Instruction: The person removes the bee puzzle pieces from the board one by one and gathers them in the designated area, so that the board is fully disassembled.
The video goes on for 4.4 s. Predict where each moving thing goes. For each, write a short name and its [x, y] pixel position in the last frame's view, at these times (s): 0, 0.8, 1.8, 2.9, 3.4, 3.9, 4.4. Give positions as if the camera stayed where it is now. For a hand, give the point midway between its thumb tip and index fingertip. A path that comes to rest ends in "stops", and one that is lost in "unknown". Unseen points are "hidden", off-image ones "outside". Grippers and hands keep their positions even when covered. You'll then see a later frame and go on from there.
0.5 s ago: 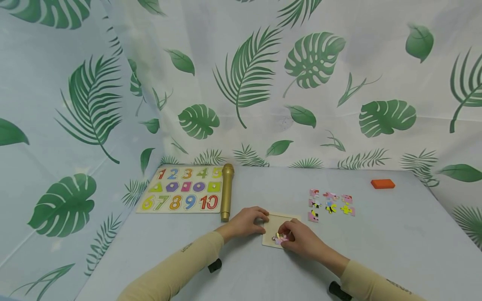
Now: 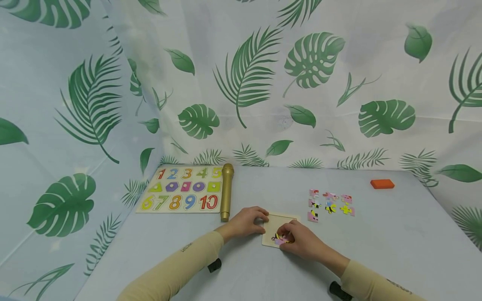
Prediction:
pink puzzle piece with black and yellow bee markings: [279, 239] [279, 239] [279, 233] [331, 220] stops
right hand: [286, 241] [286, 239] [289, 233] [341, 221] stops

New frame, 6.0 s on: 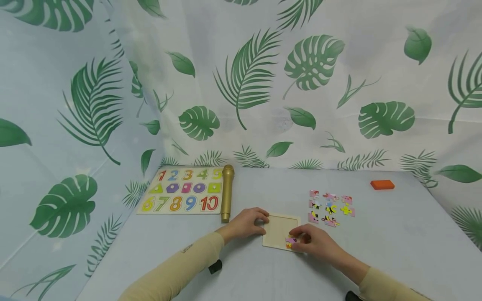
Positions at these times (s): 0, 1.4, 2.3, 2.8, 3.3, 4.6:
pink corner puzzle piece with purple and orange markings: [291, 243] [291, 244] [292, 246] [295, 246] [342, 224] [351, 226]
right hand: [298, 240] [296, 243] [297, 248] [301, 245] [345, 226] [356, 226]

